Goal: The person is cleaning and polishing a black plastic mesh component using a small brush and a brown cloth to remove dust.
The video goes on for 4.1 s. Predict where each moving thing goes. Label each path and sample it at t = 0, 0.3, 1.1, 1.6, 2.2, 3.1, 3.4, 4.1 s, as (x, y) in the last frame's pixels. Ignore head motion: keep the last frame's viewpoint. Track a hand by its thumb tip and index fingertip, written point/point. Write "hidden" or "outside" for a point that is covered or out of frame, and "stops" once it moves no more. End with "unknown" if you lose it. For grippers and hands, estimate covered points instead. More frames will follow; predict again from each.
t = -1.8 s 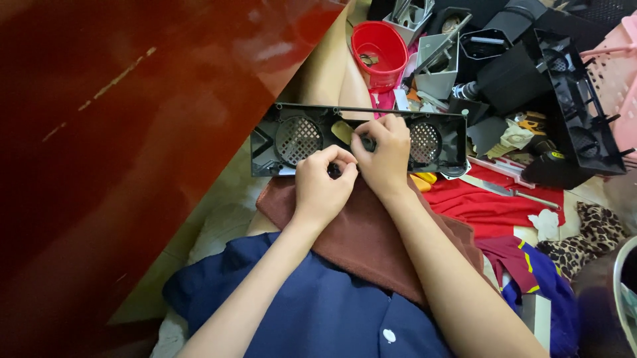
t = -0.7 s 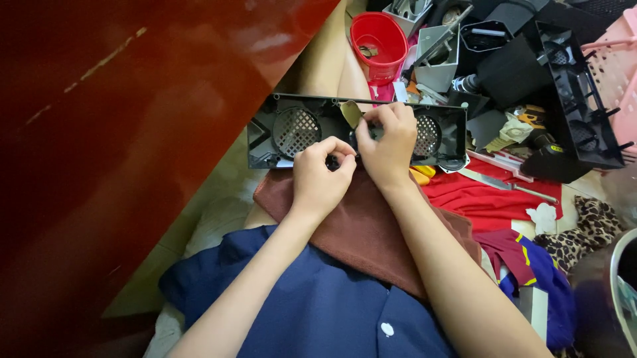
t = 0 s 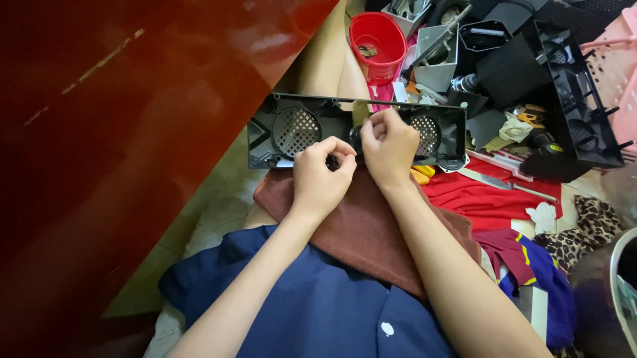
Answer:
small brush with tan bristles: (362, 117) (362, 115) (380, 109) (382, 108) (376, 107) (379, 105) (370, 105) (379, 101)
right hand: (369, 125)/(371, 126) (368, 121)/(371, 118) (384, 114)/(374, 104) (387, 111)/(377, 103) (380, 113)/(369, 103) (368, 109)/(373, 101) (359, 111)/(364, 102) (376, 104)/(373, 104)

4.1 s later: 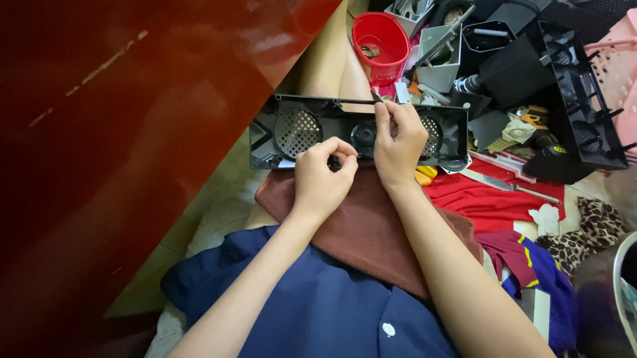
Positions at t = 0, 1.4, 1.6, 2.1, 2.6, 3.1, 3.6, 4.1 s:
small brush with tan bristles: (381, 101) (385, 104) (375, 107) (367, 110) (362, 112) (362, 110) (363, 111) (388, 106)
right hand: (378, 104)/(376, 105) (391, 97)/(387, 114) (377, 101)/(376, 120) (367, 105)/(371, 124) (361, 107)/(365, 127) (362, 106)/(365, 126) (362, 105)/(365, 125) (392, 97)/(391, 117)

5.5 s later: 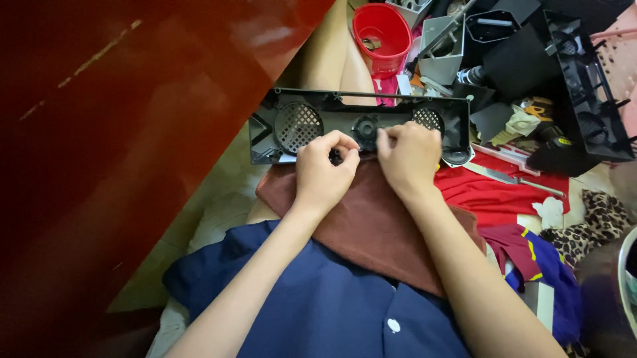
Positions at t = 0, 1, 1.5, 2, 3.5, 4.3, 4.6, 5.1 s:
small brush with tan bristles: (383, 135) (390, 141) (377, 145) (376, 145) (371, 137) (365, 138) (370, 128) (369, 132)
right hand: (382, 134)/(385, 137) (393, 137)/(394, 140) (383, 139)/(385, 147) (375, 142)/(379, 149) (374, 137)/(369, 141) (362, 140)/(365, 151) (371, 129)/(370, 137) (366, 133)/(369, 140)

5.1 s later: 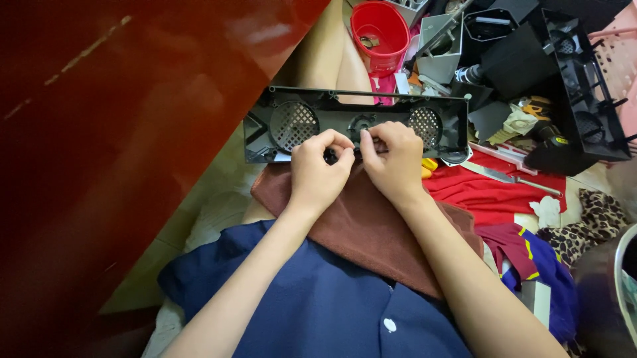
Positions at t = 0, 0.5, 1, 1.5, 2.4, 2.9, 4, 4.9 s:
small brush with tan bristles: (366, 131) (363, 131) (361, 129) (362, 123) (374, 124) (379, 125) (381, 126) (377, 120)
right hand: (364, 132)/(366, 140) (360, 132)/(364, 139) (359, 132)/(363, 137) (362, 124)/(362, 129) (372, 127)/(376, 132) (379, 128)/(383, 135) (373, 130)/(382, 134) (372, 129)/(371, 128)

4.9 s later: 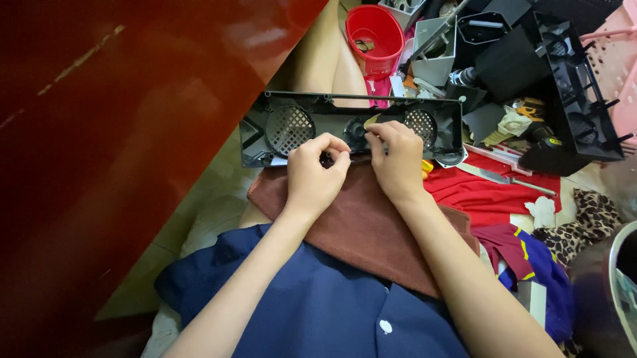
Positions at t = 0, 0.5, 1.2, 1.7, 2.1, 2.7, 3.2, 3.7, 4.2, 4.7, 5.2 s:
small brush with tan bristles: (372, 123) (372, 129) (372, 131) (371, 133) (372, 135) (369, 140) (373, 139) (379, 139) (376, 137) (369, 142) (366, 142)
right hand: (367, 132)/(367, 131) (369, 134)/(368, 132) (372, 138)/(371, 136) (371, 142)/(369, 140) (373, 143)/(370, 141) (369, 148)/(369, 146) (375, 147)/(373, 146) (382, 145)/(380, 144) (378, 145)/(377, 142) (369, 149)/(367, 147) (364, 150)/(363, 148)

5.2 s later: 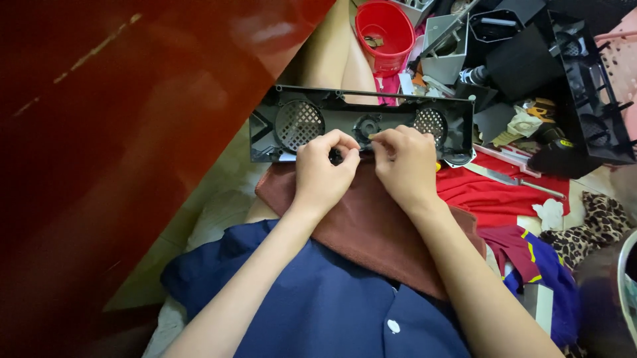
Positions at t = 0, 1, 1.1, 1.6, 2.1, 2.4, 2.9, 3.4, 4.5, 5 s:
small brush with tan bristles: (375, 138) (381, 138) (382, 137) (389, 134) (400, 137) (409, 143) stops
right hand: (374, 146)/(372, 144) (383, 146)/(380, 144) (383, 145)/(380, 142) (393, 140)/(387, 135) (391, 137)/(389, 133) (392, 135)/(401, 141) (395, 130)/(401, 140) (400, 133)/(403, 142) (402, 128)/(405, 146) (396, 127)/(402, 144)

